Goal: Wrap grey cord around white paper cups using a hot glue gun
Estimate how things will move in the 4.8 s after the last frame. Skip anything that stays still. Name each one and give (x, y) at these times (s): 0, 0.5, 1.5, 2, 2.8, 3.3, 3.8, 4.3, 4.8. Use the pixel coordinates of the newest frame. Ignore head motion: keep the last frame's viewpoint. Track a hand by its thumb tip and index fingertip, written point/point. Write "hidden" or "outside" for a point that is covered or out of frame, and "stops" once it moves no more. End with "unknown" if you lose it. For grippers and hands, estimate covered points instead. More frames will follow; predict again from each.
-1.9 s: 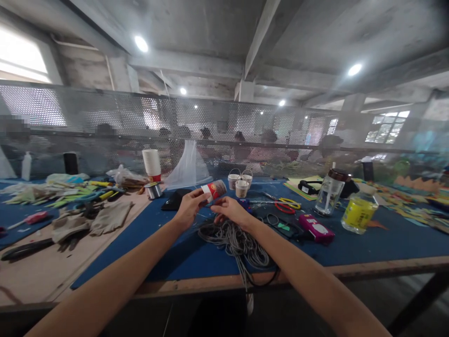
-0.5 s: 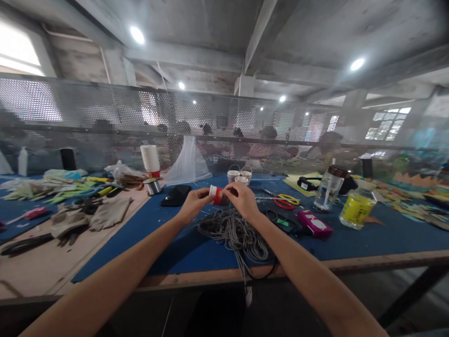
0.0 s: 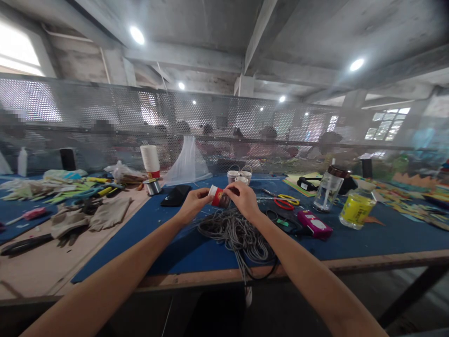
white and red paper cup partly wrapped in cord: (219, 197) (219, 197) (218, 199) (218, 199) (218, 195) (217, 193) (216, 194) (210, 188) (209, 191)
left hand: (216, 197)/(219, 194) (214, 198)/(219, 195) (215, 198)/(218, 197) (216, 199)/(219, 198) (213, 197)/(216, 195) (210, 192)/(215, 191) (213, 193)/(216, 192) (207, 188)/(209, 187) (205, 191)/(207, 190)
right hand: (227, 190)/(226, 191) (227, 190)/(227, 191) (227, 191)/(226, 192) (227, 192)/(227, 193) (232, 184)/(227, 189) (222, 197)/(224, 186) (228, 190)/(226, 190) (246, 193)/(249, 195) (241, 202)/(247, 207)

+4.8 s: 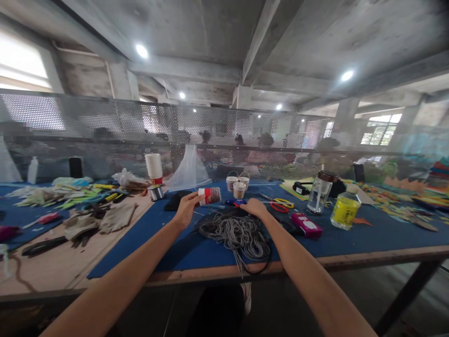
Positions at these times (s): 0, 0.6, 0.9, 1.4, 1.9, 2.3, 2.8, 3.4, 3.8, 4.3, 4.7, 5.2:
blue hot glue gun: (236, 203) (234, 184) (229, 183) (229, 191) (227, 197) (225, 199) (225, 199) stops
right hand: (239, 206)/(245, 211) (239, 194)/(237, 191) (232, 193)/(232, 193) (226, 197)/(229, 202) (223, 202)/(226, 198) (222, 204)/(228, 201) (223, 204)/(229, 203) (224, 204)/(229, 202) stops

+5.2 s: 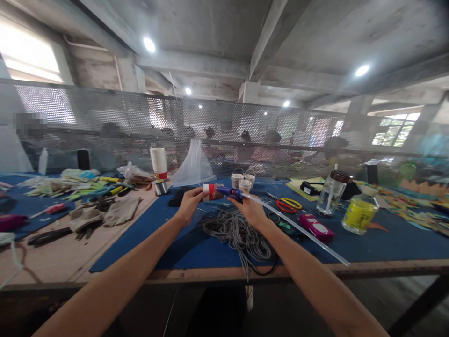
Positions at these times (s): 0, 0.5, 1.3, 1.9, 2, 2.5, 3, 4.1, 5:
white and red paper cup partly wrapped in cord: (213, 191) (213, 191) (211, 191) (210, 192) (210, 191) (211, 190) (211, 189) (218, 199) (219, 201)
blue hot glue gun: (233, 194) (233, 194) (234, 192) (241, 185) (241, 187) (242, 201) (241, 200) hidden hidden
left hand: (210, 191)/(213, 189) (210, 191)/(213, 190) (208, 190)/(209, 190) (206, 192)/(207, 190) (205, 192)/(207, 189) (208, 192)/(209, 188) (208, 192)/(211, 187) (215, 199)/(218, 198) (215, 201)/(219, 200)
right hand: (230, 198)/(234, 196) (230, 199)/(235, 196) (229, 198)/(233, 197) (241, 191)/(243, 197) (241, 192)/(245, 201) (242, 201)/(249, 201) (217, 203)/(219, 197) (226, 191)/(225, 192) (227, 191)/(227, 194)

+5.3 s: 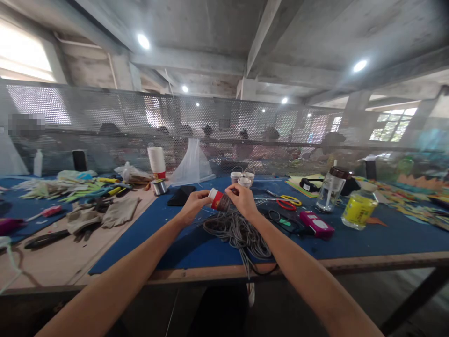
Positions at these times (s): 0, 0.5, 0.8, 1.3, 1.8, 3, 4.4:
right hand: (227, 190)/(227, 193) (227, 192)/(227, 194) (227, 192)/(227, 195) (230, 186)/(226, 192) (221, 195)/(225, 187) (221, 204)/(218, 188) (221, 204)/(217, 189)

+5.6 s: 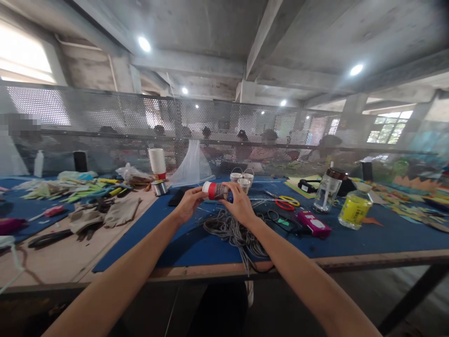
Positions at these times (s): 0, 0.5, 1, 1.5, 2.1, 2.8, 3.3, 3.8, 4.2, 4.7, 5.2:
blue hot glue gun: hidden hidden (241, 202) (239, 201) (240, 188) (236, 182) (239, 182) (235, 192) stops
right hand: (223, 200)/(223, 184) (227, 197)/(224, 195) (250, 190)/(249, 191) (242, 205)/(249, 210) (247, 193)/(244, 194) (240, 191)/(239, 192) (239, 192)/(237, 193) (231, 198)/(234, 202) (230, 201)/(233, 199) stops

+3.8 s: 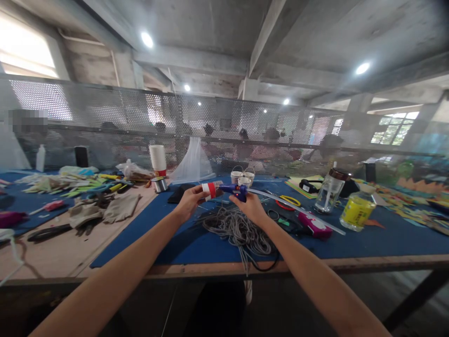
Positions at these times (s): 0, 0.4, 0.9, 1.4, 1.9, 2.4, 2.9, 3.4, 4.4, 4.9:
blue hot glue gun: (235, 190) (234, 193) (234, 193) (235, 193) (235, 193) (235, 193) (235, 192) (235, 191) (236, 192) (246, 185)
right hand: (232, 197)/(234, 200) (230, 199)/(233, 198) (230, 199)/(233, 195) (230, 199)/(234, 196) (231, 199)/(234, 196) (231, 199)/(234, 195) (231, 198)/(235, 196) (232, 198)/(236, 196) (232, 197)/(236, 197) (245, 189)/(244, 194)

